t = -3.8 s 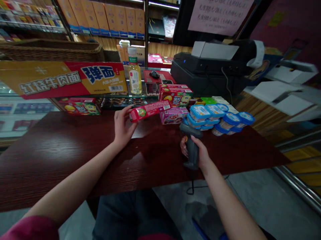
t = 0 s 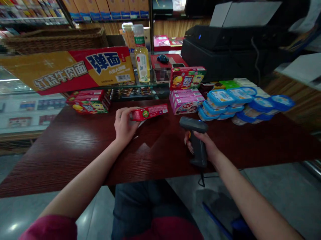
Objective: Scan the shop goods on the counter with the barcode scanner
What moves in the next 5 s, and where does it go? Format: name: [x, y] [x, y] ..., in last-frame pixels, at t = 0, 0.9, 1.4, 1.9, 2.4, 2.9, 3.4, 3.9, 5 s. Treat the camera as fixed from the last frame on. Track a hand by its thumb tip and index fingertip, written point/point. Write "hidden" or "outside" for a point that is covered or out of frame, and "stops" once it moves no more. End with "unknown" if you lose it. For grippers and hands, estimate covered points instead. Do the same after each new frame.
dark gray barcode scanner: [197, 140] [198, 140] [198, 139] [196, 140] [202, 138] [202, 136] [201, 136] [179, 132] [179, 134]
red snack box: [149, 112] [145, 113] [84, 115] [83, 113] stops
red snack box: [187, 77] [187, 77] [187, 77] [187, 77] [187, 77] [187, 77] [181, 81] [144, 114] [112, 124]
left hand: [139, 119]/[136, 110] [133, 121]/[125, 110] [74, 122]/[64, 115] unknown
right hand: [192, 131]/[187, 140] [194, 130]/[188, 138] [191, 133]/[190, 134] [191, 129]/[189, 136] [199, 126]/[192, 133] [199, 125]/[191, 132] [199, 125]/[191, 132] [176, 123]/[172, 132] [175, 125]/[172, 131]

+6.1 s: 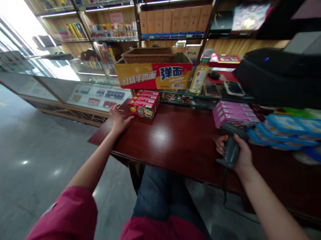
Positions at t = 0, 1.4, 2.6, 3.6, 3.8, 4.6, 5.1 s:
dark gray barcode scanner: [231, 145] [259, 156] [215, 145] [237, 146] [254, 148] [262, 149] [256, 149]
pink snack box: [239, 121] [213, 125] [147, 86] [149, 84] stops
pink snack box: [237, 114] [237, 114] [237, 114] [237, 114] [237, 114] [227, 122] [221, 124]
left hand: [135, 117]/[122, 105] [197, 126]/[202, 120] [140, 85]/[137, 80] [159, 95]/[156, 80] [206, 119]/[215, 108] [215, 124]/[220, 119] [207, 127]/[213, 121]
right hand: [232, 134]/[223, 141] [256, 146]/[244, 152] [208, 133]/[203, 141] [235, 135]/[226, 143] [254, 138]/[242, 145] [264, 139]/[251, 145] [257, 139]/[245, 146]

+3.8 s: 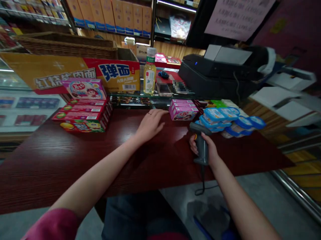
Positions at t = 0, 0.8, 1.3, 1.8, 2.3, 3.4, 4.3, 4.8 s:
dark gray barcode scanner: [201, 141] [206, 140] [203, 141] [187, 137] [157, 124] [158, 125] [198, 132] [199, 133]
pink snack box: [184, 113] [181, 120] [177, 123] [158, 116] [75, 74] [82, 94] [79, 90] [79, 90]
pink snack box: [183, 106] [183, 106] [183, 106] [183, 106] [183, 106] [183, 106] [183, 109] [174, 114]
left hand: [162, 122]/[168, 110] [171, 125]/[174, 119] [165, 129]/[168, 123] [146, 124]/[145, 115] [57, 80]/[48, 68] [66, 96]/[51, 84] [177, 112]/[170, 104] [165, 118]/[162, 112]
right hand: [200, 133]/[193, 140] [206, 131]/[199, 138] [202, 132]/[196, 140] [186, 127]/[179, 134] [155, 116]/[150, 120] [157, 116]/[152, 120] [197, 124]/[190, 131] [199, 124]/[194, 130]

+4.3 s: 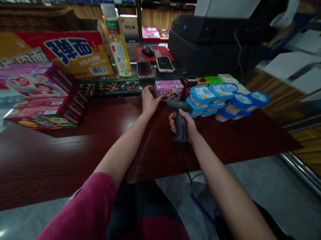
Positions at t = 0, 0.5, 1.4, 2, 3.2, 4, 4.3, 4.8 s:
dark gray barcode scanner: [180, 119] [181, 120] [153, 121] [153, 122] [173, 116] [176, 115] [166, 127] [165, 131]
pink snack box: [169, 92] [154, 100] [101, 103] [18, 94] [16, 89] stops
pink snack box: [168, 83] [168, 83] [168, 83] [168, 83] [168, 83] [143, 100] [128, 112] [131, 113]
left hand: [163, 97]/[153, 88] [145, 105]/[141, 98] [89, 112]/[76, 100] outside [139, 98]/[130, 89] [134, 109]/[129, 102] [114, 121]/[109, 115] [104, 125]/[97, 117]
right hand: [178, 109]/[172, 118] [180, 109]/[175, 117] [149, 110]/[147, 119] [150, 111]/[147, 119] [173, 105]/[167, 114] [174, 107]/[169, 114] [162, 118]/[159, 128] [162, 122]/[160, 130]

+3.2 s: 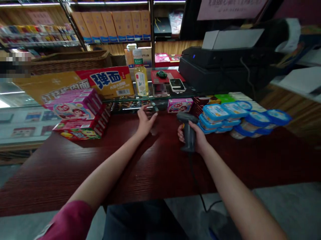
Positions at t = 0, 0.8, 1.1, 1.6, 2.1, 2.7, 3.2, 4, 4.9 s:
dark gray barcode scanner: [188, 131] [192, 131] [182, 142] [182, 146] [183, 146] [183, 145] [189, 143] [243, 160] [168, 145]
pink snack box: [180, 105] [158, 116] [142, 127] [141, 130] [67, 116] [79, 115] [72, 115] stops
small blue-lidded tub: [215, 113] [215, 113] [215, 113] [215, 113] [215, 113] [215, 113] [215, 113] [215, 113] [137, 123]
left hand: [155, 114]/[148, 106] [150, 123]/[146, 117] [133, 134]/[130, 128] [127, 137]/[123, 130] [42, 127]/[33, 120] [57, 123]/[46, 119] unknown
right hand: [188, 121]/[182, 129] [189, 123]/[185, 129] [179, 133]/[175, 142] [179, 137]/[176, 145] [179, 136]/[178, 140] [180, 135]/[177, 139] [187, 132]/[182, 141] [243, 151]/[234, 155] [165, 135]/[161, 147]

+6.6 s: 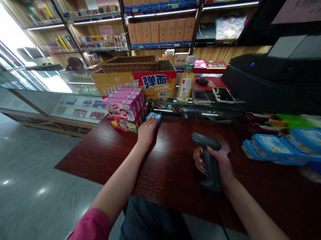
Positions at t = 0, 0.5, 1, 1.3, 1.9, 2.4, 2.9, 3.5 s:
dark gray barcode scanner: [209, 160] [208, 158] [244, 175] [315, 208] [304, 205] [215, 157] [215, 151] [213, 156]
small blue-lidded tub: [154, 118] [151, 111] stops
small blue-lidded tub: [271, 146] [271, 146] [271, 146] [272, 145] [252, 140] [186, 142] [178, 131] [176, 126]
left hand: [155, 125]/[160, 119] [153, 117]/[156, 111] [198, 140]/[205, 127] [266, 157]/[270, 137] [243, 147]/[245, 142] [181, 150]/[184, 137] [176, 134]/[176, 129] [170, 128]/[174, 124]
right hand: [205, 147]/[199, 157] [205, 146]/[199, 155] [242, 163]/[231, 169] [315, 193]/[301, 199] [307, 190]/[294, 196] [212, 143]/[204, 153] [212, 139]/[207, 150] [212, 143]/[206, 157]

